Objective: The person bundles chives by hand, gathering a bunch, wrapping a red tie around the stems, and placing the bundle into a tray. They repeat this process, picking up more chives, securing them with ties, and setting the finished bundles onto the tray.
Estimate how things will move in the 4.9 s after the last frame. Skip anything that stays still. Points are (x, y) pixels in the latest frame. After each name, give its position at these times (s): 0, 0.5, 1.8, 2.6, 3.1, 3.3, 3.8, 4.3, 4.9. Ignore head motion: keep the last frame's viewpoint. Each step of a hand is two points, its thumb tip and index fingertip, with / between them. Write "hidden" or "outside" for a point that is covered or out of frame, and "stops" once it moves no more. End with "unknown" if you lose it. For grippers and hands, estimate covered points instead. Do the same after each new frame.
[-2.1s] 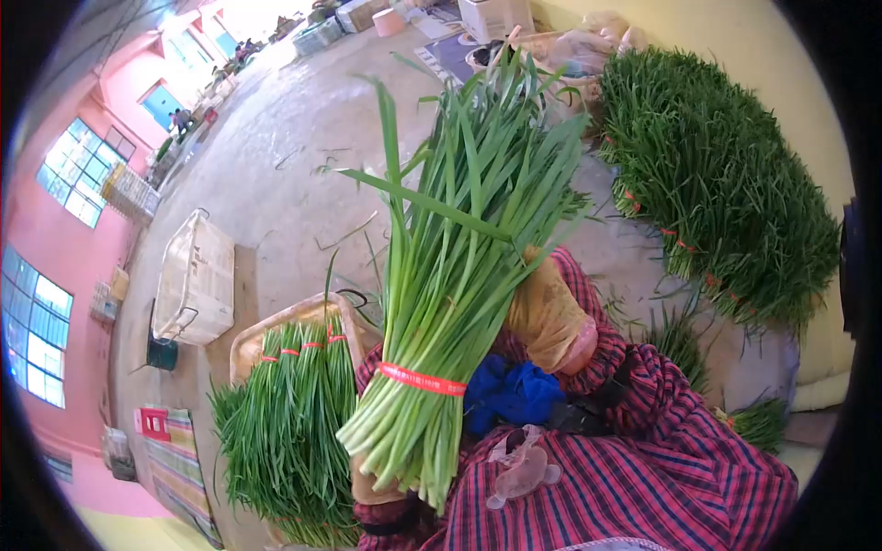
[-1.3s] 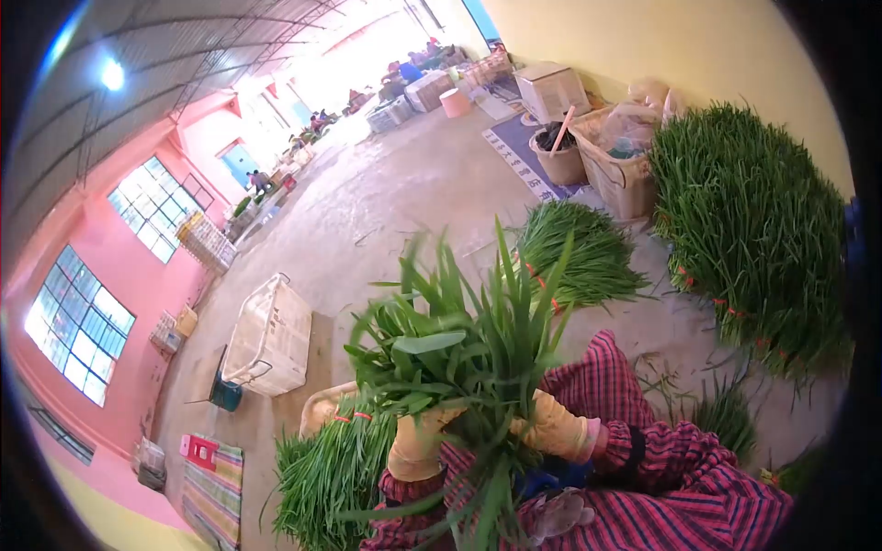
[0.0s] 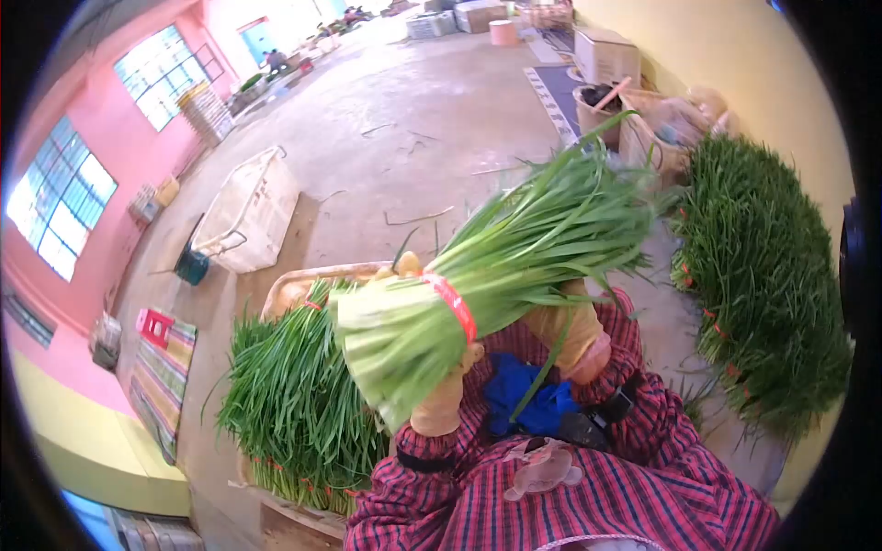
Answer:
chive bundle with red tie: (489, 275) (432, 284) (463, 270) (483, 276) (552, 242) (518, 320) (514, 374) stops
left hand: (462, 337)/(435, 308) (434, 301)/(406, 268) (493, 295)/(459, 259) (509, 305)/(471, 249) (532, 281)/(519, 161) (516, 360)/(513, 280) (531, 413)/(510, 346) (528, 414)/(508, 346) (522, 411)/(507, 343)
right hand: (524, 288)/(519, 259) (540, 319)/(516, 298) (579, 151)/(566, 156) (490, 304)/(488, 230) (518, 291)/(525, 229) (524, 346)/(530, 291) (581, 382)/(586, 354) (569, 384)/(570, 370) (573, 378)/(578, 373)

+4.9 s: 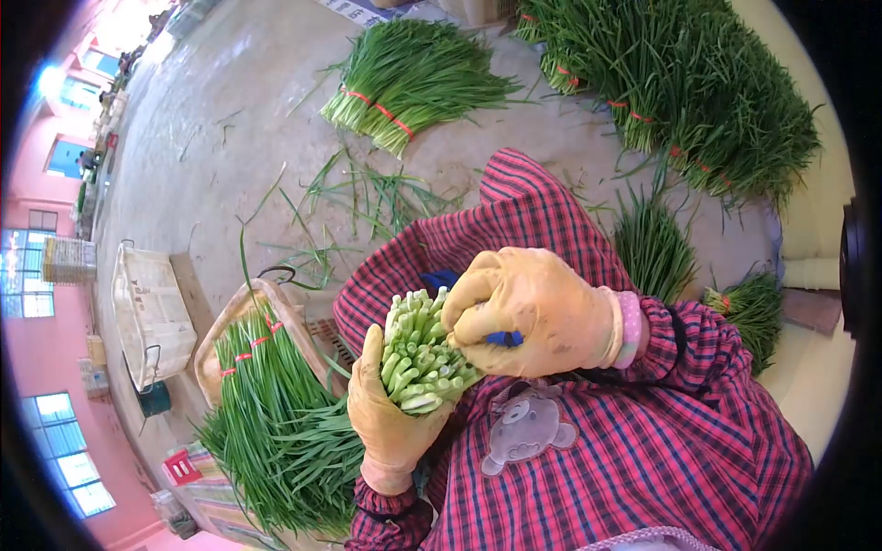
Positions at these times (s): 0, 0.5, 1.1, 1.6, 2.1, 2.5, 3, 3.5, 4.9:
chive bundle with red tie: (416, 361) (416, 362) (405, 366) (410, 370) (416, 367) (404, 408) (403, 408) (406, 398) (419, 397)
left hand: (451, 383)/(373, 331) (448, 386)/(362, 335) (444, 383)/(354, 335) (454, 389)/(357, 337) (456, 387)/(357, 339) (466, 395)/(369, 357) (467, 396)/(378, 354) (473, 396)/(371, 352) (481, 391)/(392, 349)
right hand: (473, 349)/(474, 343) outside (457, 368)/(470, 357) (467, 361)/(472, 347) outside (436, 385)/(410, 371) (431, 380)/(426, 366) (444, 368)/(431, 355) (467, 374)/(453, 361)

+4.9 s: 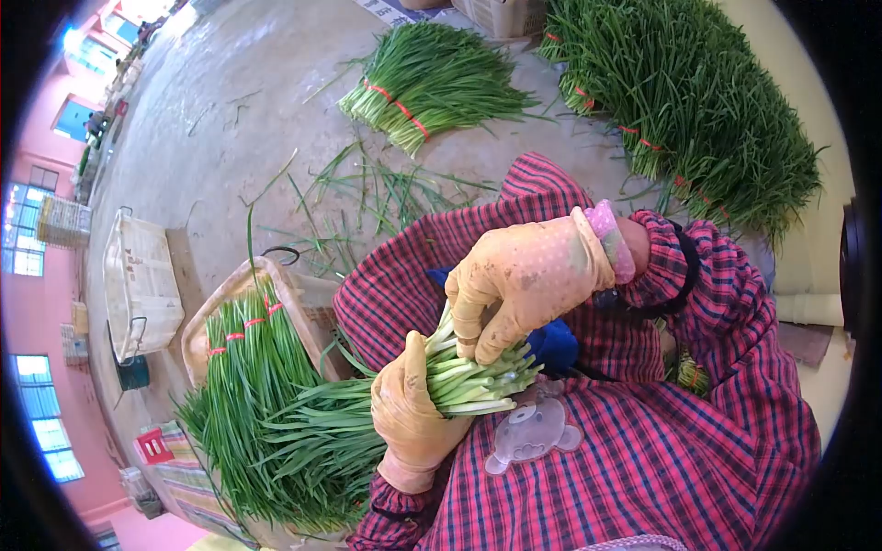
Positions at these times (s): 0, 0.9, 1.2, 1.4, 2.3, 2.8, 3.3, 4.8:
chive bundle with red tie: (430, 386) (436, 377) (437, 375) (432, 388) (432, 389) (434, 384) (435, 377) (418, 367)
left hand: (489, 386)/(410, 334) (487, 384)/(408, 333) (490, 388)/(406, 334) (491, 386)/(406, 336) (491, 387)/(403, 339) (489, 383)/(405, 335) (486, 383)/(398, 330) (452, 389)/(352, 334)
right hand: (489, 360)/(473, 349) outside (489, 256)/(469, 235) (506, 351)/(471, 352) (477, 363)/(470, 347) (486, 357)/(482, 343) (502, 209)/(505, 192) (538, 51)/(514, 12)

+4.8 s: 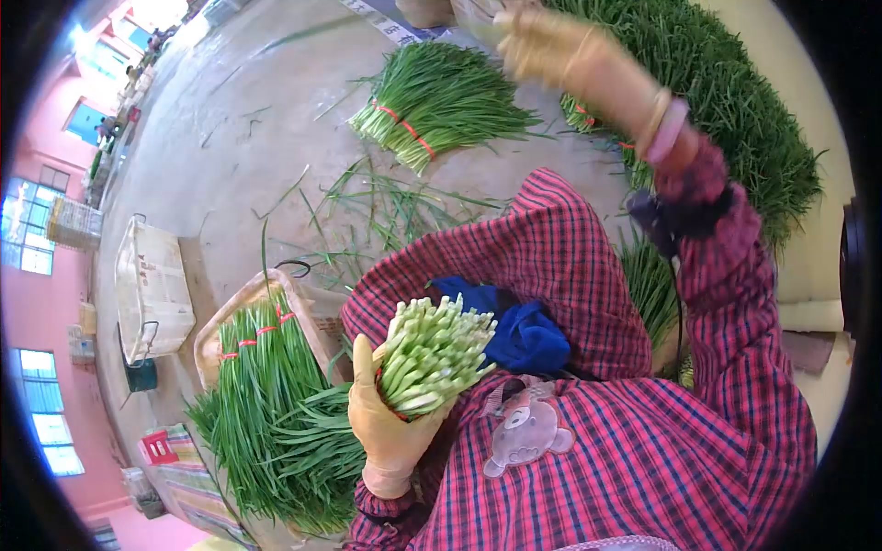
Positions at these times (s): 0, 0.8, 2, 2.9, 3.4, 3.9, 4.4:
chive bundle with red tie: (416, 369) (406, 342) (367, 402) (415, 204) (432, 219) (472, 233) (502, 245)
left hand: (448, 391)/(359, 338) (447, 358)/(389, 307) (385, 475)/(432, 364) (500, 347)/(468, 302) (482, 348)/(472, 303) (486, 364)/(465, 305) (472, 371)/(443, 293)
right hand: (522, 86)/(502, 48) (413, 389)/(389, 290) (495, 476)/(503, 407) (496, 308)/(478, 252) (511, 338)/(510, 292) (489, 348)/(494, 331) (482, 350)/(488, 341)

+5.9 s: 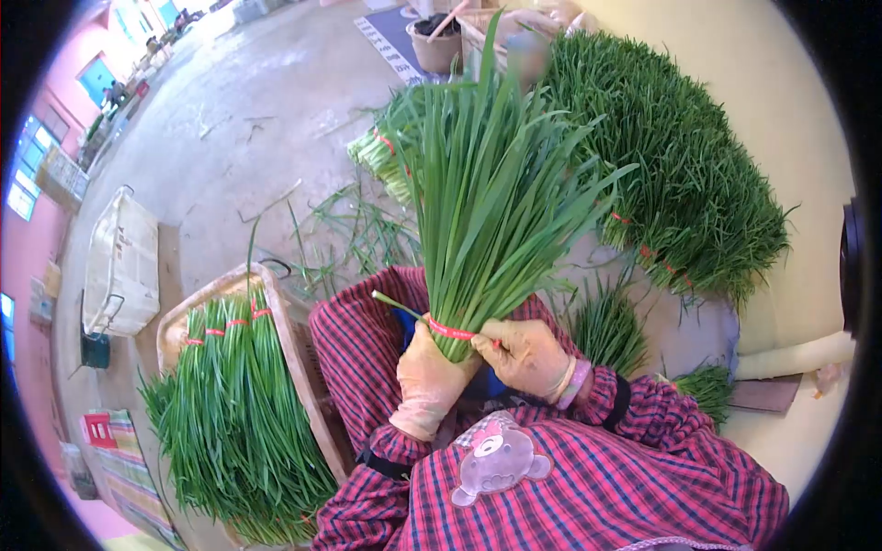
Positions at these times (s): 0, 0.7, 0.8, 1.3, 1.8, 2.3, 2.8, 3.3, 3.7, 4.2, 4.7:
chive bundle with red tie: (482, 227) (455, 123) (470, 75) (390, 277) (356, 250) (355, 244) (356, 231) (362, 165) (285, 159) (162, 270) (117, 475)
left hand: (482, 347)/(436, 317) (541, 392)/(556, 347) (434, 353)/(497, 337) (367, 310)/(409, 300) (369, 314)/(387, 286) (383, 330)/(373, 297) (337, 315)/(375, 288) (328, 237)/(278, 188) (300, 176)/(282, 161) (70, 261)/(94, 233) unknown
right hand: (474, 344)/(486, 349) (454, 10)/(470, 14) (435, 30)/(461, 38) (445, 361)/(454, 345) (414, 299)/(411, 267) (446, 222)/(447, 211) (409, 335)/(354, 357) (360, 148)/(338, 121) (339, 247)/(321, 158) (428, 327)/(405, 309) (375, 360)/(356, 348)

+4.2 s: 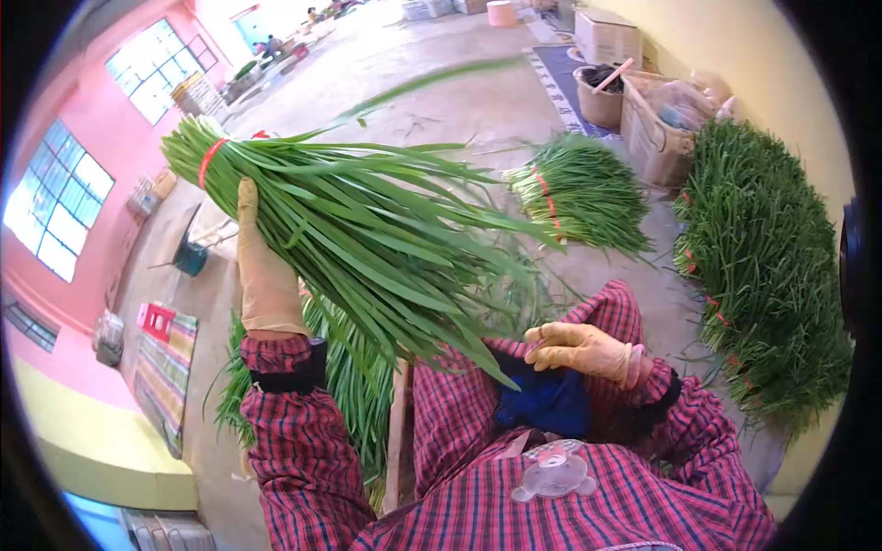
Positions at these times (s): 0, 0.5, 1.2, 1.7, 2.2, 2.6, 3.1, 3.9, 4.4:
chive bundle with red tie: (338, 227) (193, 370) (213, 339) (277, 325) (276, 323) (270, 314) (282, 312) (291, 302) (285, 310)
left hand: (246, 183)/(275, 169) (104, 342)/(117, 322) (217, 331)/(196, 314) (273, 318)/(262, 315) (276, 318)/(270, 316) (278, 321)/(269, 321) (285, 320)/(275, 319) stops
right hand: (542, 359)/(527, 338) (494, 370)/(479, 355) (448, 344)/(439, 339) (430, 294)/(421, 290) (392, 280)/(389, 280) (276, 296)/(273, 289) (272, 301)/(279, 300) (280, 312)/(274, 297) (449, 226)/(452, 227)

